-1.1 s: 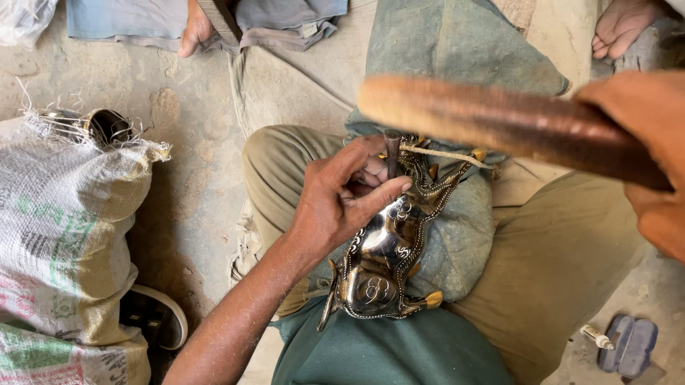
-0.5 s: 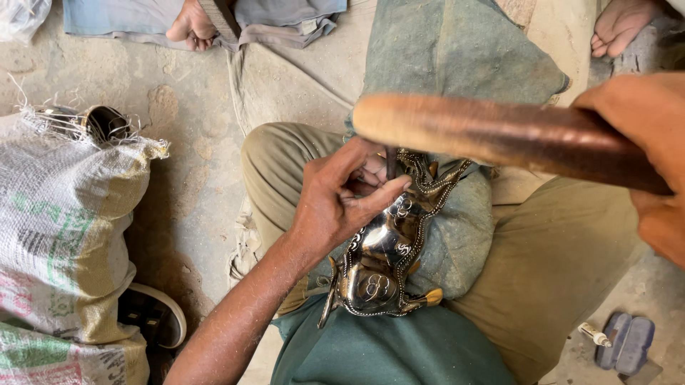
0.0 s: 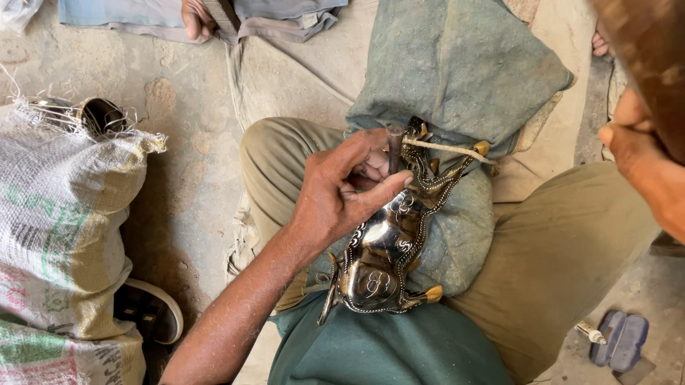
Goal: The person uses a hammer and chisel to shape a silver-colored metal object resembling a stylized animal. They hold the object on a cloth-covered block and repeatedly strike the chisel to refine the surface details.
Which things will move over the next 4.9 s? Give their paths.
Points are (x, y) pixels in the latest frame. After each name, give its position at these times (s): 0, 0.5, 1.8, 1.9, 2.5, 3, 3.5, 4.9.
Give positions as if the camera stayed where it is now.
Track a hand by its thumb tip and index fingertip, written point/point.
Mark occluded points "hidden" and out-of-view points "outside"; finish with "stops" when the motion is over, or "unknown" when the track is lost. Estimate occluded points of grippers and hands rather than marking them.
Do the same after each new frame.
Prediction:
wooden mallet stick: (655, 53) (532, 85) (632, 274) (586, 227) (583, 244) (651, 255) (631, 279) (662, 360)
small metal chisel: (394, 156) (396, 157) (444, 187) (444, 189) (453, 195) (455, 199) (456, 204) (460, 209)
left hand: (405, 178)/(394, 137) (405, 182)/(394, 144) (432, 216)/(463, 168) (433, 216)/(461, 171) (434, 219)/(471, 177) (439, 225)/(474, 185) (436, 229)/(472, 192) (439, 230)/(492, 198)
right hand: (602, 164)/(591, 141) (597, 147)/(575, 112) (561, 291)/(585, 265) (563, 296)/(587, 273) (567, 304)/(586, 283) (562, 319)/(582, 290) (564, 317)/(594, 294) (579, 317)/(607, 321)

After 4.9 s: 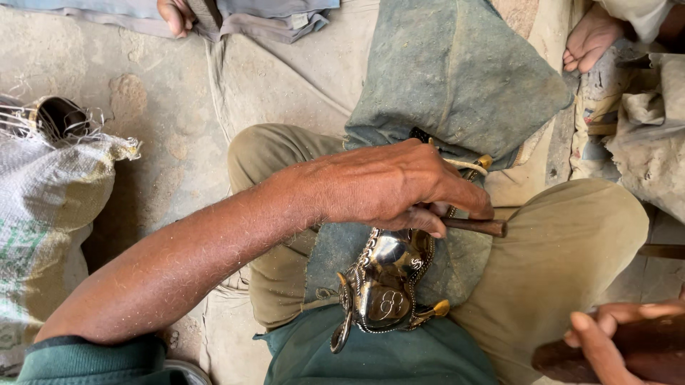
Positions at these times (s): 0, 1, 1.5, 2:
wooden mallet stick: (632, 355) (615, 361) (572, 325) (573, 303)
small metal chisel: (467, 225) (468, 229) (287, 155) (388, 271)
left hand: (446, 245)/(498, 215) (446, 249)/(504, 222) (299, 173)/(291, 137) (396, 287)/(396, 258)
right hand: (557, 318)/(583, 321) (603, 320)/(605, 341) (512, 290)/(531, 289) (537, 291)/(557, 259)

